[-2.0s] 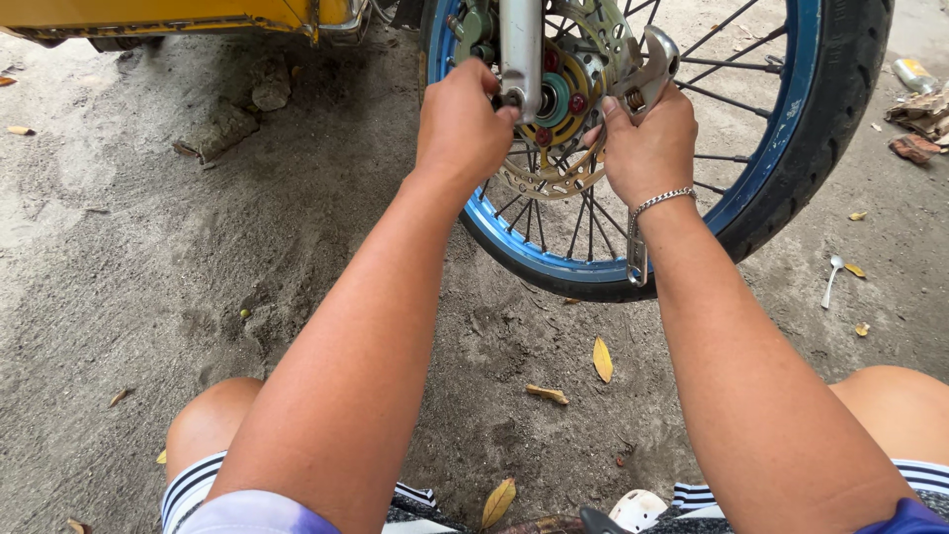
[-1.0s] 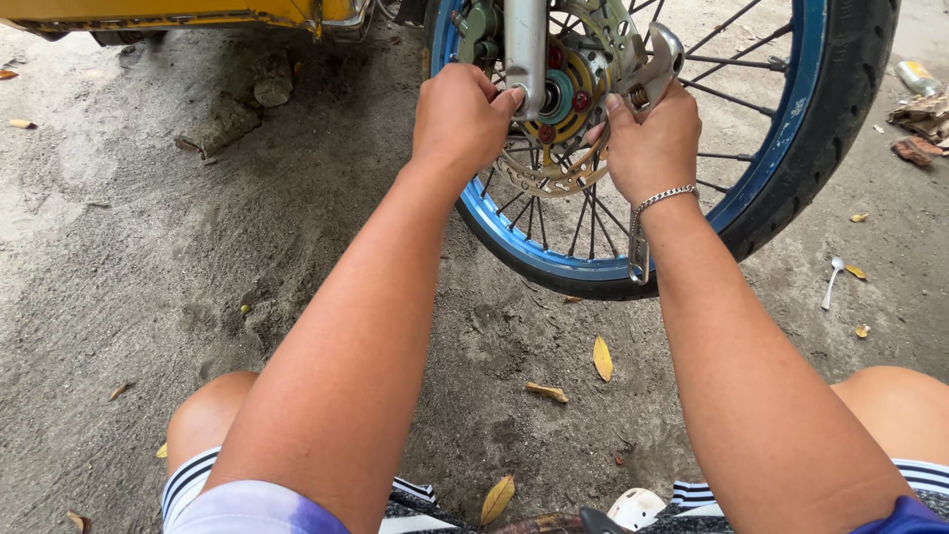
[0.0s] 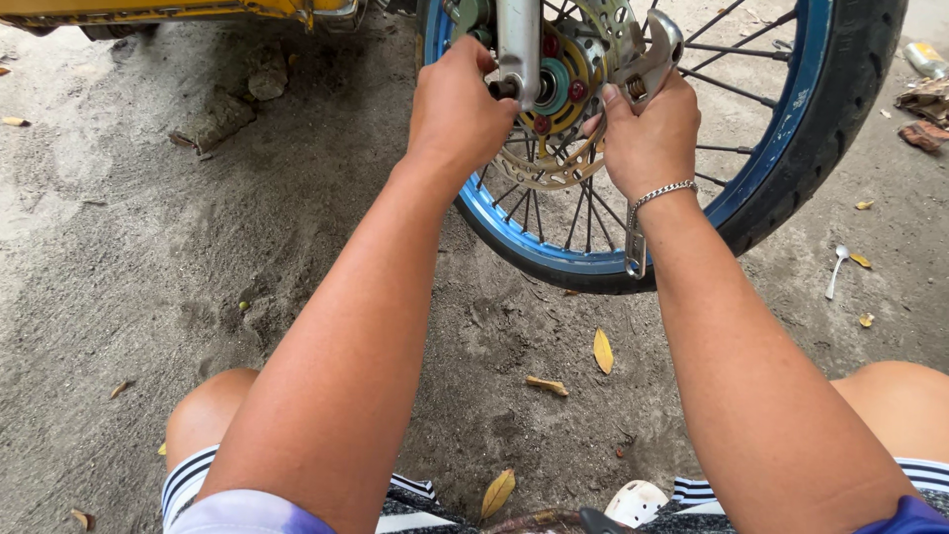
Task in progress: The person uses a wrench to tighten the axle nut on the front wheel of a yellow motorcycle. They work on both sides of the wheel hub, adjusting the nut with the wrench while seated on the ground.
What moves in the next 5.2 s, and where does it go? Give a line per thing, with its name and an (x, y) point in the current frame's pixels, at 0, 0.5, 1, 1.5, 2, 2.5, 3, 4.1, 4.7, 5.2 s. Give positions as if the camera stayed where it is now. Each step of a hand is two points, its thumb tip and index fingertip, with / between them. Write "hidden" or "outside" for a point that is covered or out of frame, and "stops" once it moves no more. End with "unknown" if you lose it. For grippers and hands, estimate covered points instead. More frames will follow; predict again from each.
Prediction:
silver adjustable wrench: (638, 119) (635, 118) (635, 120) (635, 120) (634, 121) (634, 120) (635, 121) outside hidden hidden
left hand: (517, 95)/(489, 64) (513, 90)/(491, 86) (513, 89)/(489, 98) (512, 81)/(491, 97) (514, 80)/(486, 72) (514, 83)/(485, 103) (507, 75)/(485, 101) unknown
right hand: (608, 86)/(610, 81) (607, 86)/(609, 82) (608, 86)/(609, 83) (607, 86)/(609, 83) (607, 88)/(609, 82) (607, 87)/(610, 81) (608, 87)/(610, 82) outside unknown

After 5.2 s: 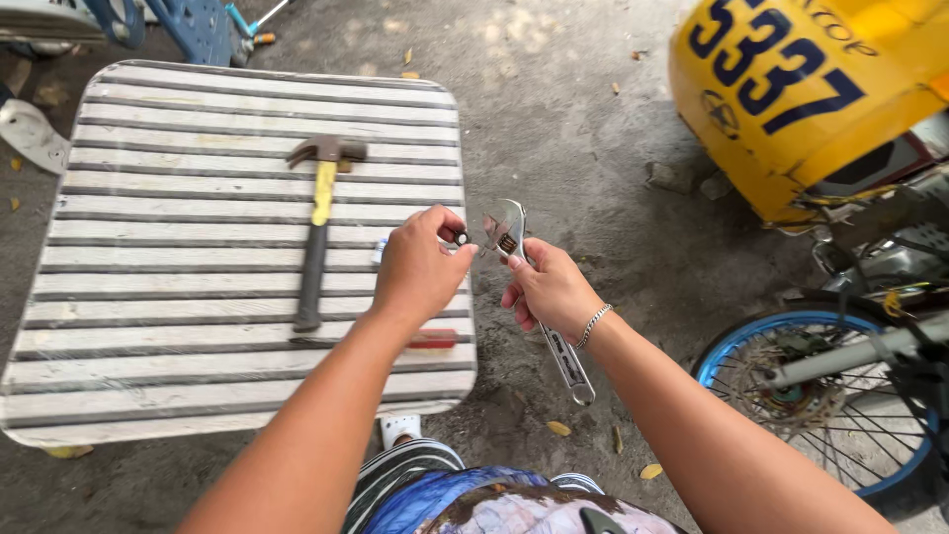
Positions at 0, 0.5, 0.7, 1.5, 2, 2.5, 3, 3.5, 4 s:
silver adjustable wrench: (540, 301) (503, 302) (499, 299) (543, 281) (586, 263) (605, 261) (614, 260) (635, 243) (662, 230)
small dark axle nut: (460, 239) (386, 223) (359, 229) (331, 255) (331, 255) hidden hidden hidden hidden
blue-rimmed motorcycle front wheel: (813, 403) (813, 403) (813, 403) (813, 403) (813, 403) (813, 403) (813, 403) (813, 403) (624, 223)
left hand: (473, 249)/(458, 231) (393, 232)/(380, 218) (367, 240)/(354, 227) (450, 239)/(444, 246) (529, 242)/(524, 244) (561, 248)/(555, 249) (568, 235)/(563, 235) (599, 243)/(585, 209) (637, 250)/(619, 209)
right hand: (511, 256)/(501, 265) (462, 261)/(459, 275) (460, 267)/(455, 279) (511, 253)/(504, 267) (564, 242)/(559, 250) (589, 237)/(585, 244) (598, 239)/(598, 243) (631, 221)/(630, 220) (658, 214)/(652, 219)

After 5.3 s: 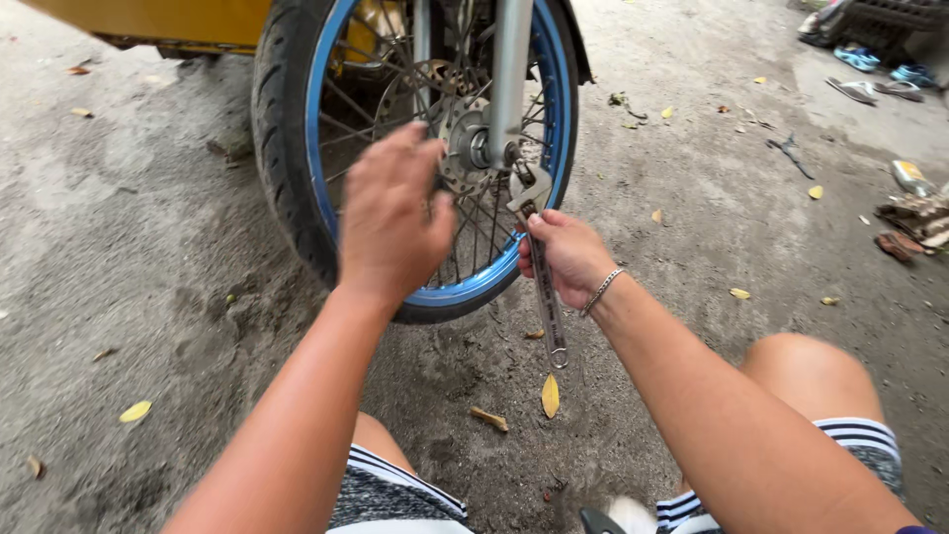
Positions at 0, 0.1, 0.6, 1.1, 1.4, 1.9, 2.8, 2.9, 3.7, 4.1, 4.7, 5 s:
silver adjustable wrench: (540, 264) (539, 263) (531, 246) (547, 246) (552, 245) (545, 247) (538, 243) (536, 244) (538, 233) (564, 194) (563, 143) (560, 141)
left hand: (439, 202)/(433, 142) (480, 203)/(476, 129) (487, 195)/(497, 120) (544, 181)/(510, 130) (546, 184)/(507, 133) (534, 182)/(486, 140) (531, 176)/(486, 141) (533, 177)/(488, 141) (531, 176)/(483, 141) (529, 173)/(481, 127) (538, 160)/(481, 149) (536, 161)/(484, 153)
right hand: (530, 217)/(519, 230) (528, 217)/(518, 229) (533, 206)/(524, 215) (544, 202)/(528, 206) (546, 201)/(532, 203) (540, 198)/(531, 206) (539, 195)/(529, 200) (534, 190)/(526, 201) (531, 194)/(525, 201) (541, 181)/(541, 197) (544, 175)/(535, 158) (586, 150)/(598, 122)

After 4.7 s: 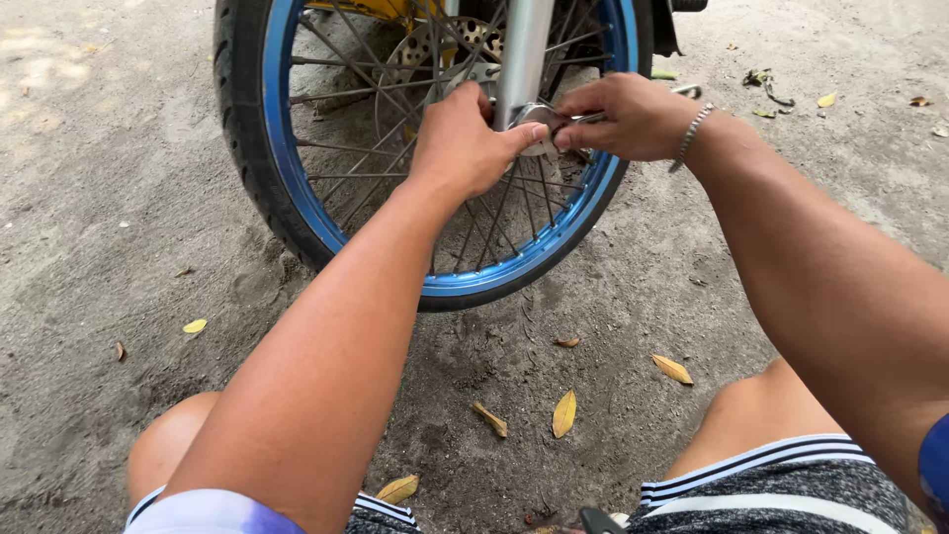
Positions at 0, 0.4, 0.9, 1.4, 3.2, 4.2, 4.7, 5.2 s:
silver adjustable wrench: (593, 117) (614, 119) (581, 59) (513, 95) (480, 66) (523, 171) (619, 107) (514, 70)
left hand: (547, 134)/(489, 115) (546, 136)/(492, 120) (542, 142)/(495, 120) (449, 4)/(441, 5) (511, 75)/(502, 75) (529, 167)/(557, 187) (611, 91)/(600, 74) (530, 41)/(521, 33)
right hand: (560, 155)/(559, 134) (644, 133)/(670, 99) outside/(621, 7) unknown

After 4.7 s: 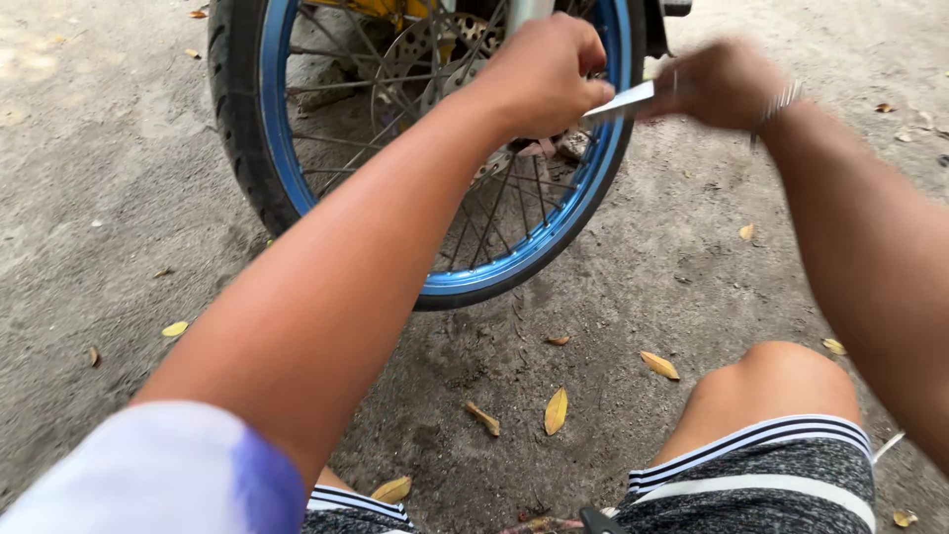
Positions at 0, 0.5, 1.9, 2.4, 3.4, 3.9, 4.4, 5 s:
silver adjustable wrench: (611, 104) (513, 65) (529, 146) (542, 150) (448, 182) (443, 134) (510, 195) (435, 156)
left hand: (607, 87)/(596, 70) (529, 36)/(519, 28) (514, 152)/(512, 101) (532, 144)/(513, 98) (455, 198)/(445, 216) (466, 135)/(448, 153) (513, 206)/(520, 218) (460, 156)/(454, 156)

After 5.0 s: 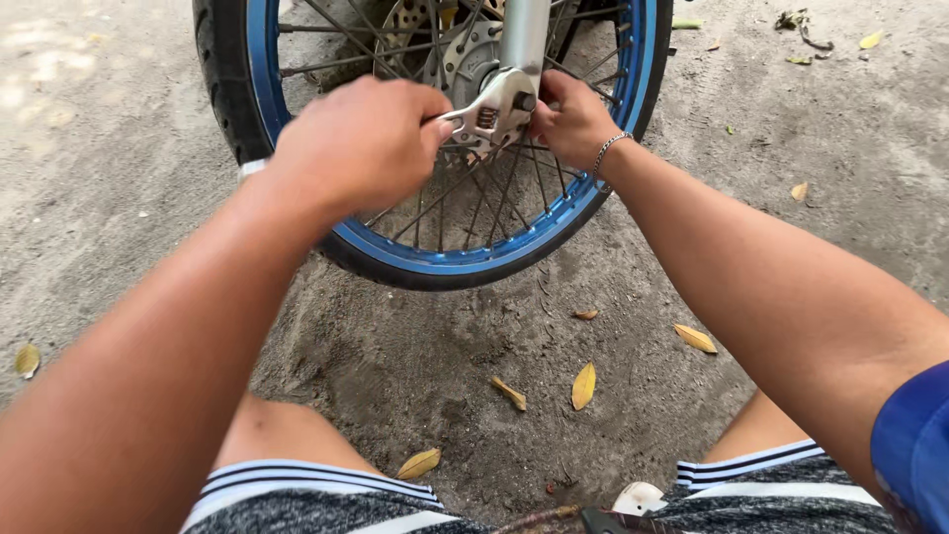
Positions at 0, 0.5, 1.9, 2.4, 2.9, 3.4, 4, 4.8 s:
silver adjustable wrench: (423, 131) (532, 184) (508, 176) (448, 163) (415, 64) (502, 38) (526, 167) (467, 126)
left hand: (446, 130)/(445, 129) (537, 193)/(553, 205) (516, 174)/(513, 194) (457, 163)/(442, 195) (483, 91)/(426, 79) (495, 70)/(452, 71) (530, 165)/(527, 187) (496, 125)/(467, 146)
right hand: (530, 99)/(522, 95) (520, 109)/(525, 91) (525, 108)/(529, 97) (531, 95)/(532, 99) (539, 95)/(536, 99) (540, 99)/(534, 92) (526, 120)/(528, 93) (543, 103)/(537, 99)

